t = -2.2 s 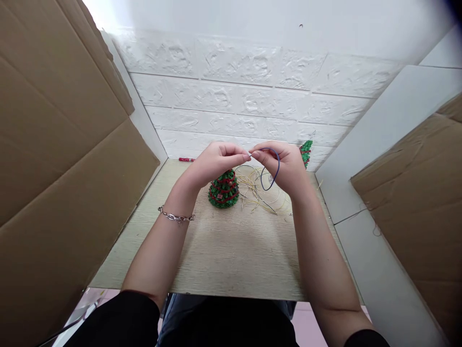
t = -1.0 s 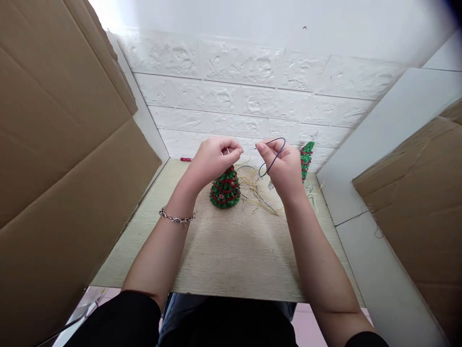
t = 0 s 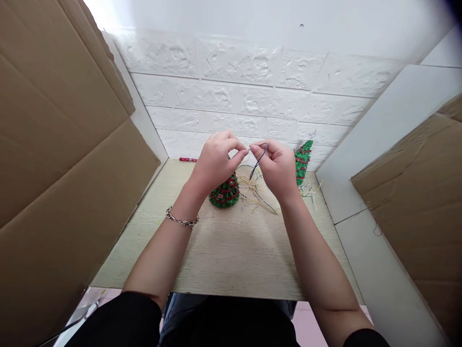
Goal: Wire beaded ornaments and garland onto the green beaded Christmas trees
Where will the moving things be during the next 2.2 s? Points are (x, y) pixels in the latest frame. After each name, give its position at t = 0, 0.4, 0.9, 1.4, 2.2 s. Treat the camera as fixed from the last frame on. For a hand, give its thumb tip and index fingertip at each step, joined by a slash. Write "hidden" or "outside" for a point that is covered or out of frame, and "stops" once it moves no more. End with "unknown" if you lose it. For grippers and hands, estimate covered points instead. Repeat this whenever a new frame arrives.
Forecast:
thin blue wire: (258, 162) (268, 158) (271, 168) (272, 171) (276, 171)
left hand: (246, 151)/(246, 156) (241, 156)/(242, 162) (249, 151)/(248, 164) (257, 150)/(245, 161) (252, 135)/(238, 160)
right hand: (249, 143)/(249, 153) (261, 135)/(260, 148) (251, 142)/(249, 149) (250, 145)/(248, 149) (255, 142)/(251, 147)

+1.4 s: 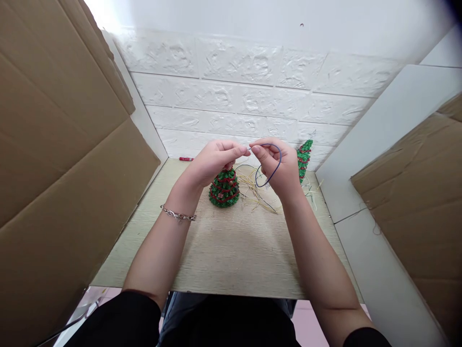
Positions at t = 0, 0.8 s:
left hand: (257, 149)/(245, 160) (252, 134)/(238, 160)

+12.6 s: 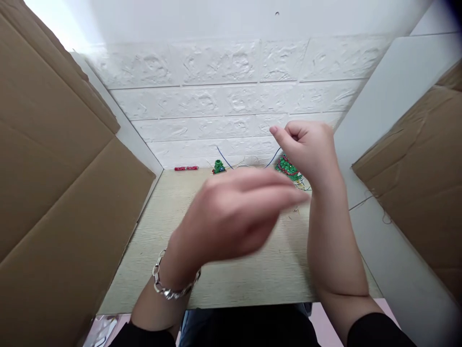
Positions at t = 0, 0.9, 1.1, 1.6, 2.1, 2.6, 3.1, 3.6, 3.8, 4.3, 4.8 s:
thin blue wire: (273, 159) (242, 151) (239, 149) (243, 133) (244, 131) (245, 127) (247, 135) (252, 141) (248, 139) (251, 155) (238, 156)
left hand: (263, 191)/(300, 204) (212, 153)/(218, 158) (203, 150)/(207, 155) (214, 142)/(213, 143) (216, 142)/(216, 142) (218, 145)/(218, 146) (218, 151)/(219, 151) (221, 160)/(221, 164) (222, 162)/(223, 164) (229, 153)/(236, 152) (236, 159)/(242, 153)
right hand: (270, 125)/(300, 149) (259, 131)/(294, 153) (260, 132)/(294, 156) (274, 128)/(310, 151) (275, 125)/(311, 150) (277, 127)/(311, 151) (280, 127)/(314, 152) (284, 126)/(314, 152) (271, 131)/(300, 154) (261, 145)/(294, 163) (244, 149)/(271, 165)

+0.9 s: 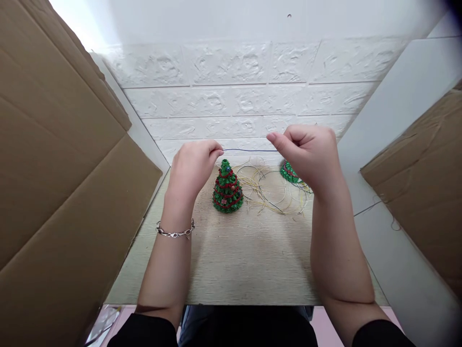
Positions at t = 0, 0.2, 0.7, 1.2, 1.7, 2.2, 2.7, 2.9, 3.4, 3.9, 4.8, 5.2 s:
thin blue wire: (249, 150) (246, 149) (250, 132) (252, 130) (253, 127) (255, 134) (259, 141) (255, 138) (257, 154) (245, 154) stops
left hand: (219, 151)/(224, 156) (210, 148)/(213, 153) (221, 141)/(220, 142) (222, 140)/(223, 141) (225, 144)/(225, 145) (224, 149)/(225, 150) (227, 159)/(227, 162) (228, 161)/(229, 162) (236, 152)/(243, 151) (242, 158)/(248, 152) (232, 158)/(238, 156) (241, 158)/(248, 160)
right hand: (267, 130)/(301, 154) (268, 132)/(302, 157) (282, 128)/(317, 152) (283, 125)/(319, 151) (285, 127)/(319, 152) (288, 127)/(322, 153) (292, 127)/(322, 153) (279, 131)/(308, 155) (268, 144)/(301, 164) (251, 148)/(278, 165) (259, 156)/(260, 166) (247, 157)/(248, 165)

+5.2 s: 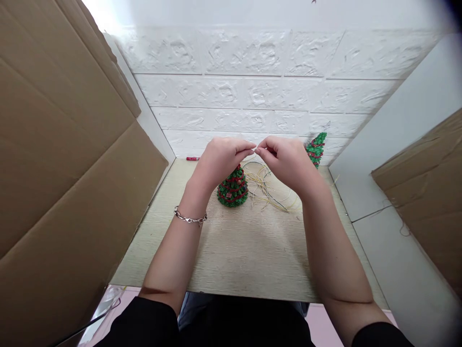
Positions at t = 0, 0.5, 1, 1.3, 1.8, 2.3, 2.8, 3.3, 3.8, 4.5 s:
silver star tree topper: hidden hidden hidden (268, 148) (251, 147) (231, 146) stops
left hand: (251, 151)/(258, 154) (236, 142)/(240, 145) (254, 155)/(260, 152) (247, 146)/(251, 151) (235, 152)/(239, 158) (231, 151)/(235, 154) (233, 141)/(235, 150) (233, 142)/(233, 153) stops
right hand: (258, 150)/(257, 159) (268, 154)/(271, 164) (261, 147)/(260, 159) (253, 147)/(251, 145) (241, 147)/(243, 144) (237, 147)/(221, 146) (238, 144)/(232, 143) (239, 146)/(229, 143) (238, 145)/(232, 146) (237, 148)/(232, 148)

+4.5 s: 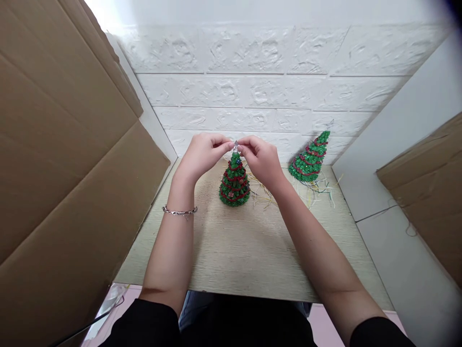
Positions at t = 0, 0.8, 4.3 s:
left hand: (234, 144)/(235, 152) (236, 145)/(229, 153) (238, 148)/(240, 136)

